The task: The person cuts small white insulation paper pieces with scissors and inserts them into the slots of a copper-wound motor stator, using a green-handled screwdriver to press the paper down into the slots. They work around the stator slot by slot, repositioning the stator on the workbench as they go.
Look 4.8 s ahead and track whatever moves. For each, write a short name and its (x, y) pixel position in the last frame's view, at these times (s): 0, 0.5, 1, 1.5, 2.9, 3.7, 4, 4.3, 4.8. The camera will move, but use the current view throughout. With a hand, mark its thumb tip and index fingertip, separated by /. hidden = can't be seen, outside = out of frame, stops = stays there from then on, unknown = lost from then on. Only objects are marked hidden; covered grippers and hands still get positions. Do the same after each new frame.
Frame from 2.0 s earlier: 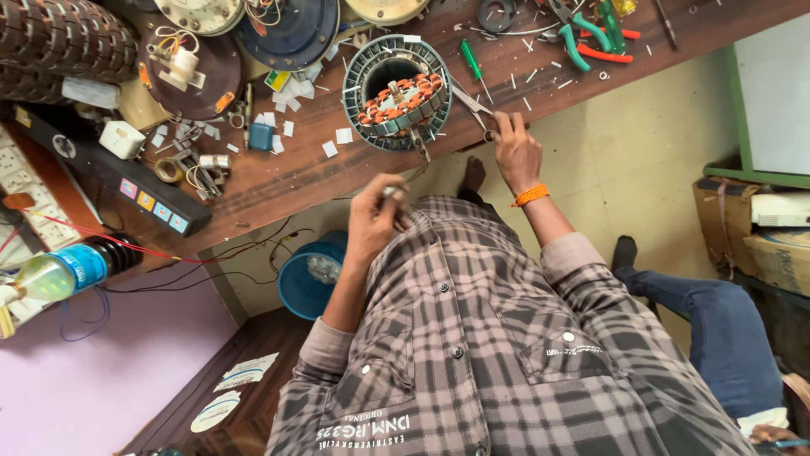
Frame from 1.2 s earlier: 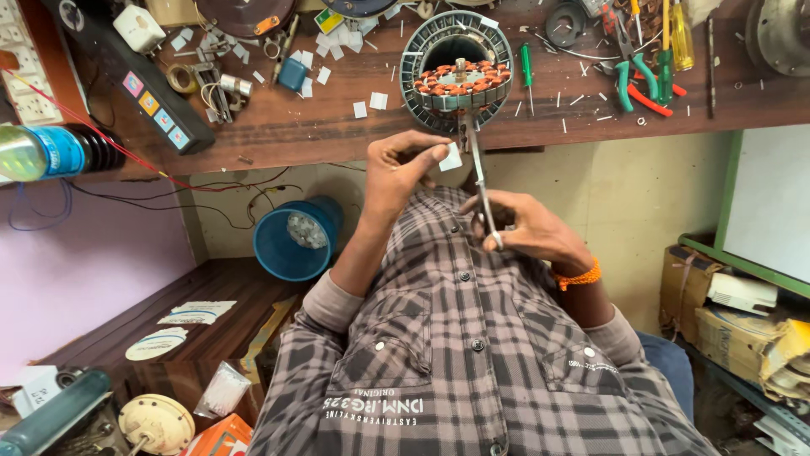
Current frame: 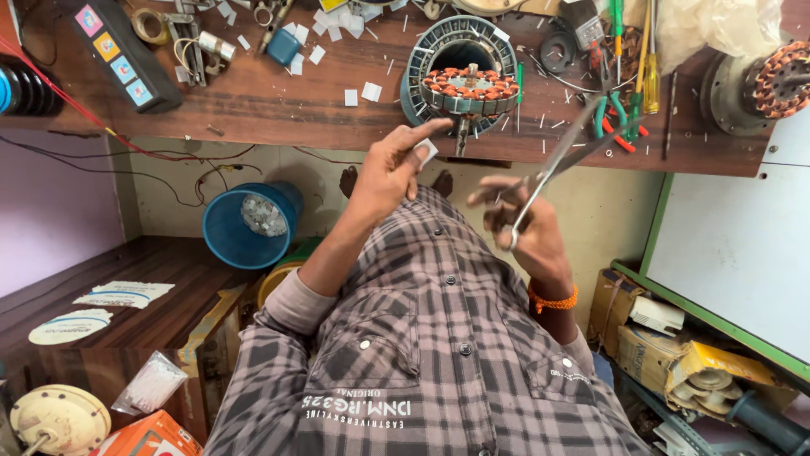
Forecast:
steel scissors: (544, 176) (499, 177) (514, 189) (499, 167) (449, 214) (453, 191) (441, 189) (444, 190) (531, 147)
small white insulation paper piece: (427, 151) (431, 159) (435, 166) (439, 174) (418, 173) (408, 139) (414, 148) (412, 144) (438, 159)
left hand: (431, 149)/(443, 118) (437, 210)/(456, 170) (446, 201)/(462, 190) (431, 164)/(438, 155) (412, 157)/(415, 161) (396, 142)/(400, 133) (404, 146)/(410, 135) (401, 140)/(407, 126) (439, 165)/(428, 158)
right hand: (483, 232)/(484, 190) (454, 205)/(459, 194) (456, 195)/(472, 184) (461, 199)/(465, 178) (465, 271)/(460, 262) (450, 266)/(435, 221) (447, 261)/(435, 229) (448, 259)/(438, 231) (453, 165)/(468, 142)

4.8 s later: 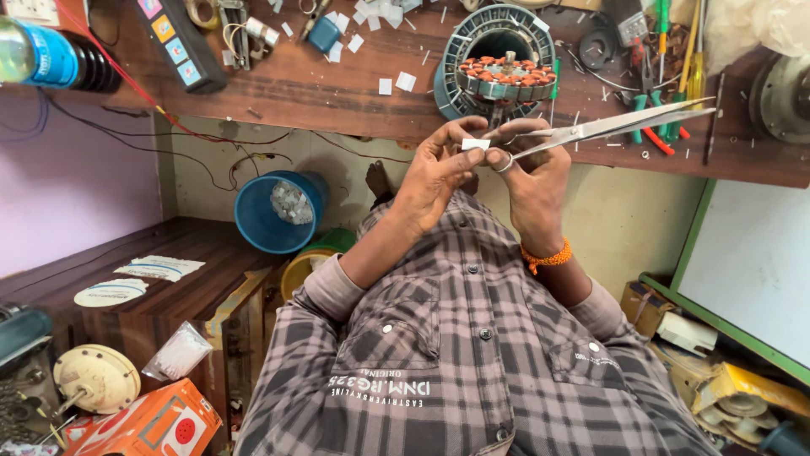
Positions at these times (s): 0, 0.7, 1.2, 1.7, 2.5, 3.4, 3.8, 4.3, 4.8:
steel scissors: (572, 133) (489, 174) (483, 177) (479, 171) (584, 137) (608, 115) stops
small white insulation paper piece: (475, 144) (471, 138) (462, 126) (461, 122) (427, 121) (469, 172) (478, 160) (483, 162) (500, 157)
left hand: (475, 150)/(464, 143) (462, 131)/(468, 120) (453, 119)/(458, 112) (451, 115)/(455, 109) (421, 128)/(417, 106) (461, 168)/(463, 165) (470, 159)/(472, 158) (477, 162)/(483, 153) (490, 165)/(494, 152)
right hand: (489, 150)/(505, 128) (486, 229)/(470, 195) (484, 238)/(473, 216) (484, 237)/(471, 214) (551, 167)/(553, 153) (478, 171)/(479, 161) (492, 164)/(492, 158) (487, 160)/(491, 156) (502, 154)/(508, 142)

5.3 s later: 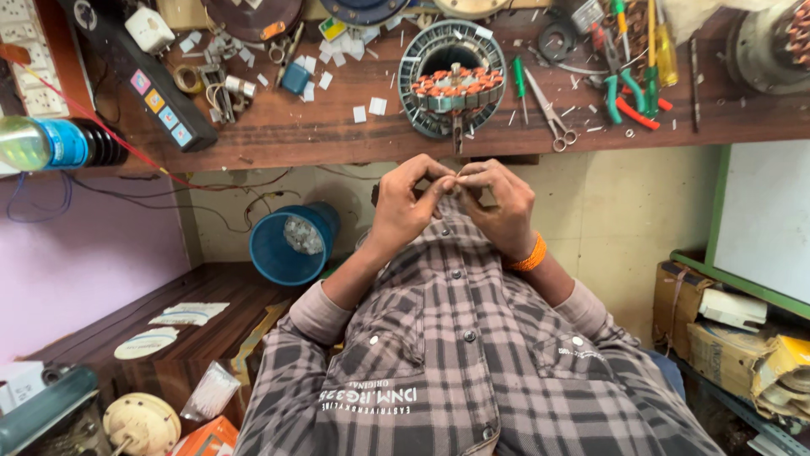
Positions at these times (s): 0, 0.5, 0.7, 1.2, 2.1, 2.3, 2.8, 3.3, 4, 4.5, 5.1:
small white insulation paper piece: (456, 180) (447, 179) (448, 183) (454, 181) (457, 205) (458, 202) (502, 142) (481, 87) (474, 103) (464, 99) (461, 107)
copper-wound motor stator with shaft: (457, 90) (457, 90) (457, 90) (457, 90) (457, 90) (457, 90) (466, 100) (452, 92) (455, 94) (451, 95) (446, 104)
left hand: (451, 179)/(450, 176) (443, 184)/(442, 175) (435, 189)/(437, 179) (450, 175)/(450, 168) (454, 203)/(458, 188) (457, 205)/(453, 192) (459, 140)/(480, 97) (456, 106)/(465, 14) (460, 111)/(475, 73) (465, 110)/(474, 75) (453, 116)/(463, 86)
right hand: (457, 184)/(466, 179) (458, 186)/(458, 177) (454, 181)/(452, 175) (462, 179)/(466, 167) (463, 198)/(466, 200) (464, 196)/(460, 200) (510, 139)/(516, 138) (493, 87)/(496, 85) (486, 98)/(486, 95) (479, 103)/(478, 95) (481, 108)/(475, 99)

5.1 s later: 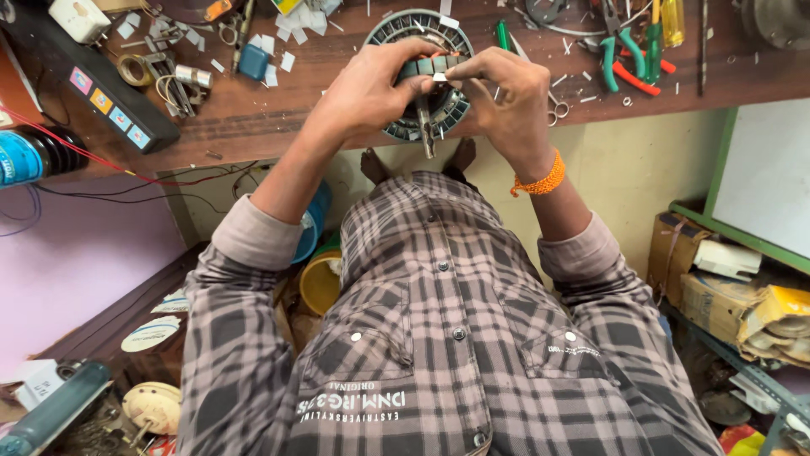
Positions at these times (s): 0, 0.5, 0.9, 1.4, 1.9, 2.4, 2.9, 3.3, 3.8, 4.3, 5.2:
steel scissors: (544, 91) (544, 91) (544, 91) (544, 91) (544, 91) (544, 91) (544, 91) (544, 91) (544, 91) (531, 91) (572, 129)
small white insulation paper piece: (331, 96) (331, 96) (331, 96) (331, 96) (331, 96) (331, 96) (331, 96) (331, 96) (331, 96) (312, 105) (314, 103)
copper-wound motor stator with shaft: (425, 72) (433, 63) (436, 61) (425, 101) (416, 102) (428, 91) (429, 87) (421, 88) (415, 92) stops
left hand: (432, 86)/(442, 51) (434, 81)/(436, 46) (446, 70)/(447, 34) (445, 124)/(430, 84) (450, 112)/(428, 88) (422, 109)/(432, 77) (427, 109)/(449, 67) (432, 97)/(451, 67) (339, 77)/(312, 42) (326, 82)/(320, 78) (307, 84)/(322, 72)
right hand: (461, 77)/(454, 68) (462, 89)/(445, 71) (468, 76)/(455, 63) (457, 124)/(458, 84) (453, 117)/(454, 83) (493, 105)/(489, 87) (460, 108)/(453, 101) (459, 83)/(455, 94) (530, 115)/(518, 107) (553, 80)/(569, 62) (513, 125)/(518, 104)

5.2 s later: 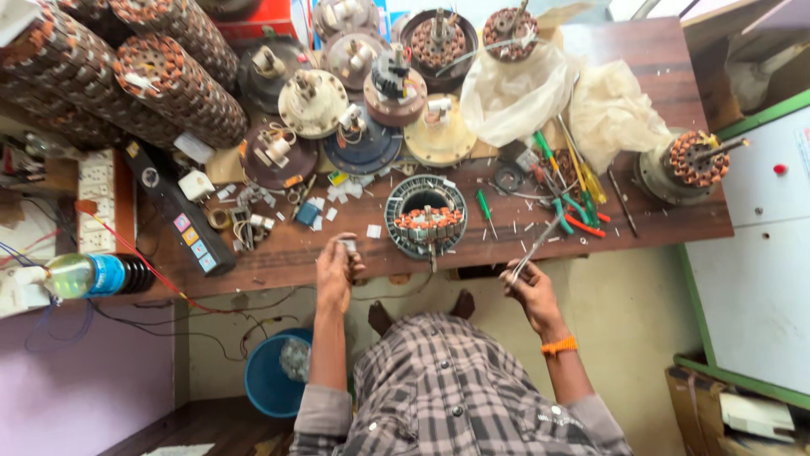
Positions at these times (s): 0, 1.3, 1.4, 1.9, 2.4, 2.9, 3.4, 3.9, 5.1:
steel scissors: (538, 244) (452, 260) (469, 251) (432, 288) (428, 288) (432, 285) (491, 258) (488, 283) (433, 289)
small white insulation paper piece: (348, 246) (421, 269) (428, 271) (403, 254) (399, 248) (399, 244) (418, 286) hidden (410, 256)
left hand: (342, 236)/(354, 229) (431, 281)/(435, 273) (427, 279)/(431, 265) (402, 247)/(406, 241) (396, 241)/(401, 236) (396, 235)/(400, 233) (426, 291)/(404, 232) (444, 303)/(442, 292) (405, 248)/(409, 242)
right hand: (502, 267)/(503, 253) (434, 282)/(441, 271) (437, 276)/(441, 265) (450, 345)/(430, 317) (451, 345)/(441, 329) (456, 343)/(455, 336) (449, 302)/(452, 269) (450, 301)/(458, 293) (450, 352)/(429, 325)

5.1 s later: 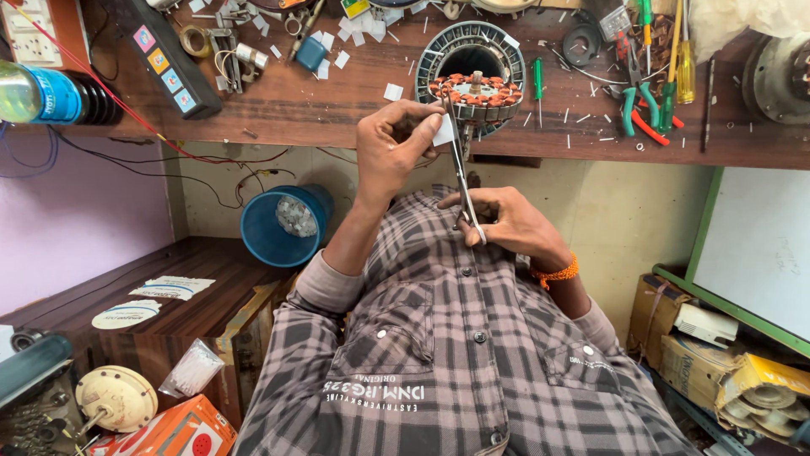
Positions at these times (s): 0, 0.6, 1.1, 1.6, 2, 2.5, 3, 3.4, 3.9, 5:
steel scissors: (461, 175) (462, 176) (459, 167) (571, 140) (577, 160) (471, 180) (473, 184) (570, 124) (567, 114) (567, 114)
small white insulation paper piece: (443, 130) (444, 130) (439, 124) (448, 147) (488, 174) (452, 132) (442, 135) (439, 128) (454, 144) hidden
left hand: (435, 118)/(440, 111) (436, 117)/(439, 111) (432, 110)/(438, 104) (440, 149)/(444, 86) (479, 172)/(484, 162) (441, 125)/(445, 123) (434, 125)/(441, 121) (432, 133)/(433, 122) (445, 147)/(444, 145) (439, 135)/(434, 135)
right hand: (461, 241)/(443, 209) (463, 245)/(443, 208) (464, 232)/(458, 220) (492, 184)/(500, 148) (496, 180)/(509, 166) (475, 248)/(464, 213) (480, 242)/(477, 225) (549, 150)/(572, 143) (456, 150)/(452, 134) (451, 132)/(446, 127)

